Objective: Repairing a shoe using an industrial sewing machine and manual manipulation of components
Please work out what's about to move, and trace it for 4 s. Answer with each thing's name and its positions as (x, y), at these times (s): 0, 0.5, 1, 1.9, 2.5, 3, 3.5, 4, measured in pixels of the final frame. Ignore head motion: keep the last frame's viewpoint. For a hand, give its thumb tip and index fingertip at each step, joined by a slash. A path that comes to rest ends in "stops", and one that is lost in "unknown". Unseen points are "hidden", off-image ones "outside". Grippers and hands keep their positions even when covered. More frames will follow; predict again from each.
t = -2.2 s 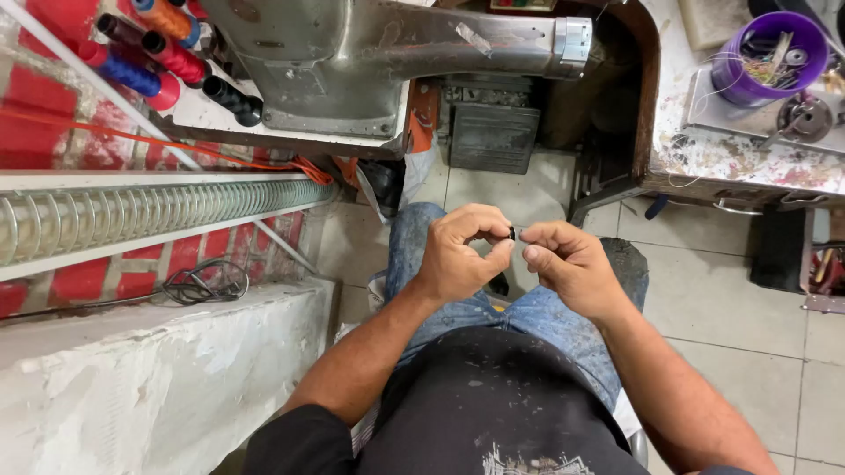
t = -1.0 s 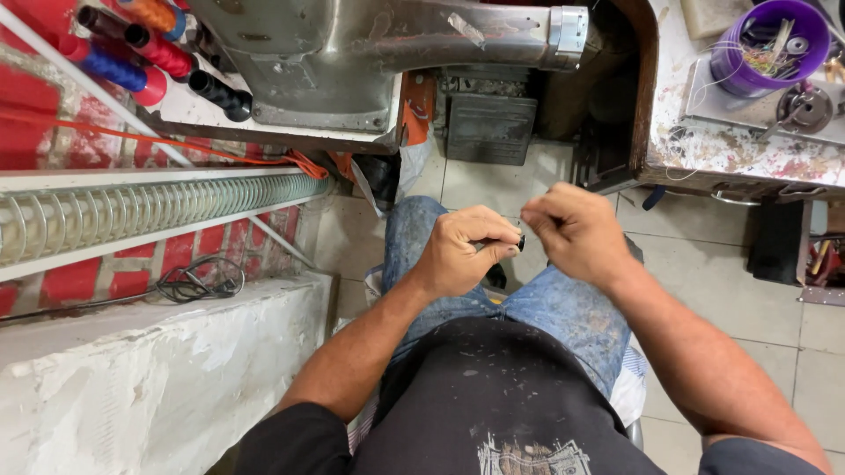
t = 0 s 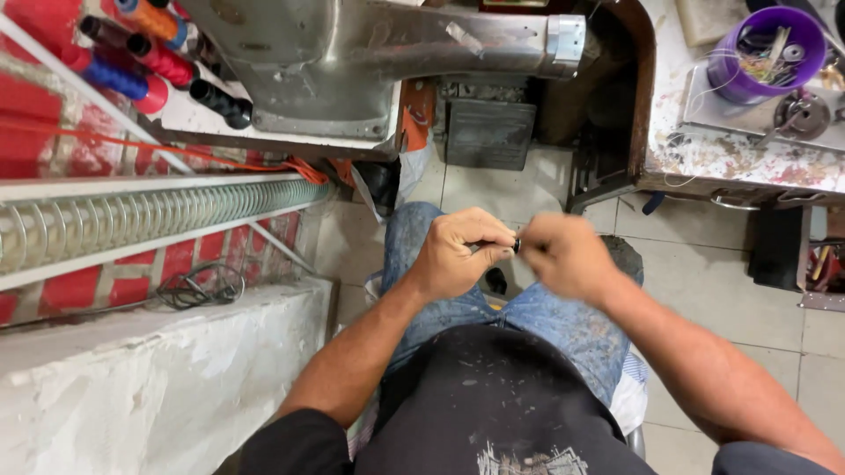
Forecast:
right hand: (524, 248)/(522, 246) (534, 229)/(532, 236) (534, 247)/(526, 259) (532, 239)/(525, 251) (526, 253)/(523, 258) (537, 220)/(534, 232) (505, 288)/(502, 294) (526, 252)/(524, 256)

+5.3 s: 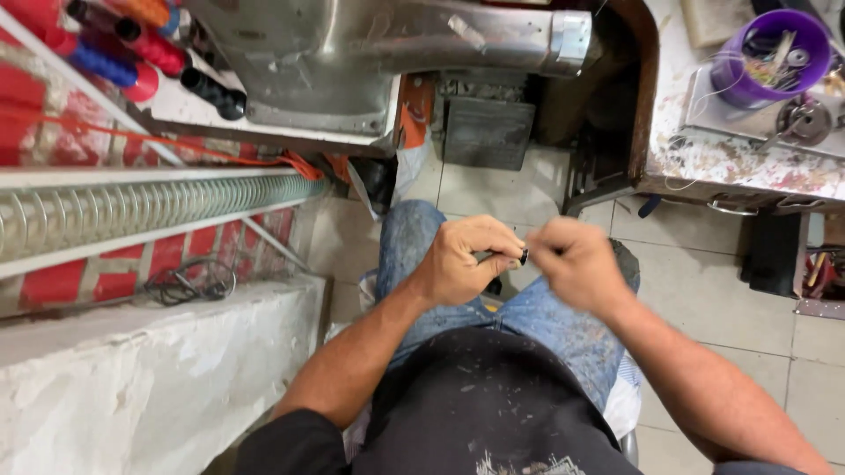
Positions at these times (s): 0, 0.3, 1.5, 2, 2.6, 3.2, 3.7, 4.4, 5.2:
right hand: (532, 242)/(530, 255) (521, 268)/(520, 273) (511, 290)/(509, 295) (527, 275)/(522, 285) (529, 274)/(525, 281) (523, 277)/(519, 289) (507, 295)/(503, 296) (531, 256)/(529, 266) (526, 256)/(525, 272)

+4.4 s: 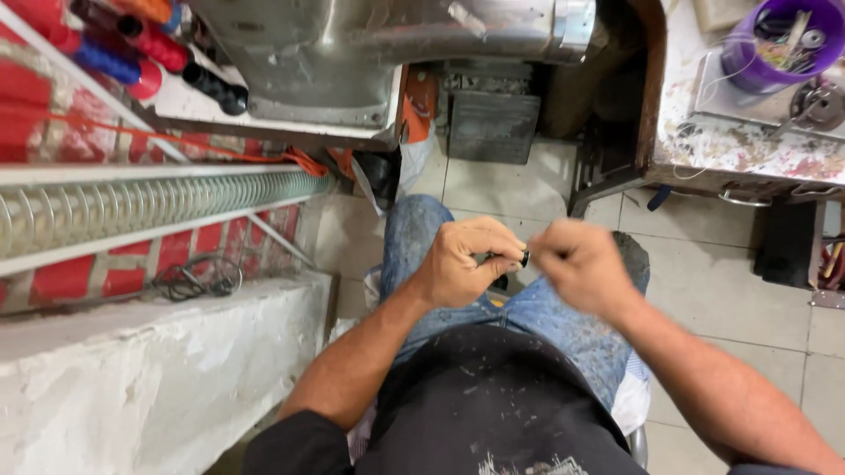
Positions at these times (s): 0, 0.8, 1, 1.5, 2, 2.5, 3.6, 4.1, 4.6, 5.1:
right hand: (536, 248)/(534, 259) (531, 249)/(530, 265) (505, 297)/(504, 305) (512, 292)/(514, 295) (521, 292)/(517, 298) (525, 265)/(525, 269) (530, 258)/(528, 272) (518, 282)/(516, 287) (523, 288)/(519, 298) (513, 301)/(512, 309)

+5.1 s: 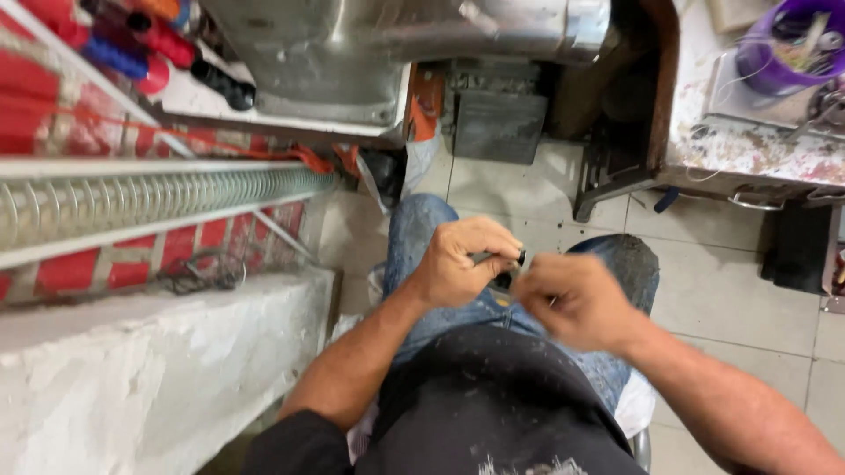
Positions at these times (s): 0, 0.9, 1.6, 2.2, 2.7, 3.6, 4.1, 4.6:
small bobbin with black thread: (522, 257) (527, 265) (512, 252) (515, 238) hidden hidden hidden hidden
left hand: (518, 257)/(517, 256) (524, 266)/(525, 268) (511, 253)/(509, 251) (511, 239)/(515, 238) (517, 306)/(525, 300) (510, 293)/(513, 288) (487, 287)/(496, 285) (477, 292)/(485, 290)
right hand: (518, 301)/(517, 308) (540, 258)/(537, 264) (533, 271)/(530, 279) (533, 245)/(525, 258) (595, 30)/outside (519, 229)/(526, 238) (639, 14)/(630, 34) (548, 243)/(544, 241)

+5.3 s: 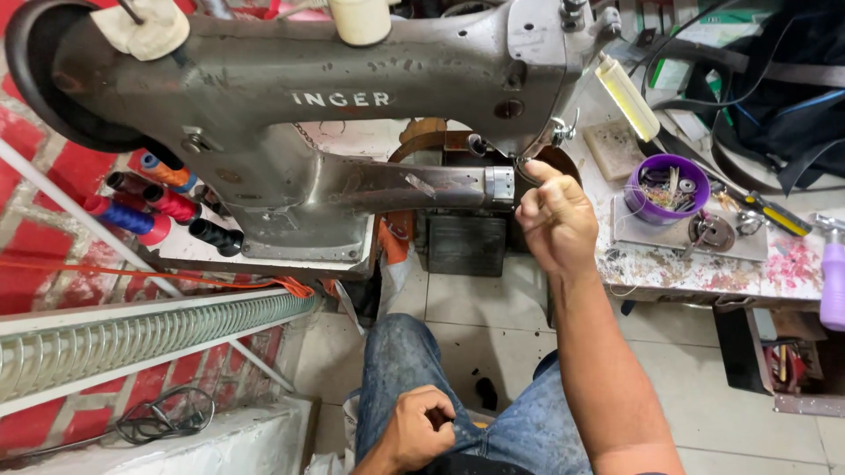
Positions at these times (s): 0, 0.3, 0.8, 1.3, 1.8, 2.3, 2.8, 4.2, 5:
left hand: (444, 423)/(452, 421) (444, 424)/(450, 421) (449, 424)/(457, 421) (445, 430)/(451, 428) (445, 430)/(455, 428) (448, 429)/(454, 428) (454, 425)/(459, 422) (470, 384)/(467, 375) (473, 379)/(476, 385)
right hand: (547, 186)/(548, 202) (527, 257)/(518, 264) (510, 226)/(511, 222) (561, 191)/(559, 206) (479, 342)/(487, 322) (539, 186)/(537, 197) (534, 366)/(531, 365) (477, 377)/(471, 380) (479, 377)/(479, 387)

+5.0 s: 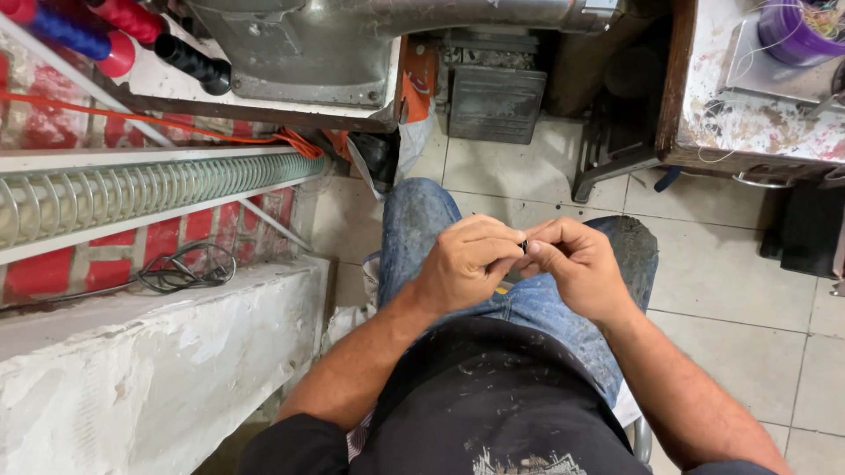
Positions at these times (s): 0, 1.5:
right hand: (523, 247)/(523, 257) (541, 225)/(537, 233)

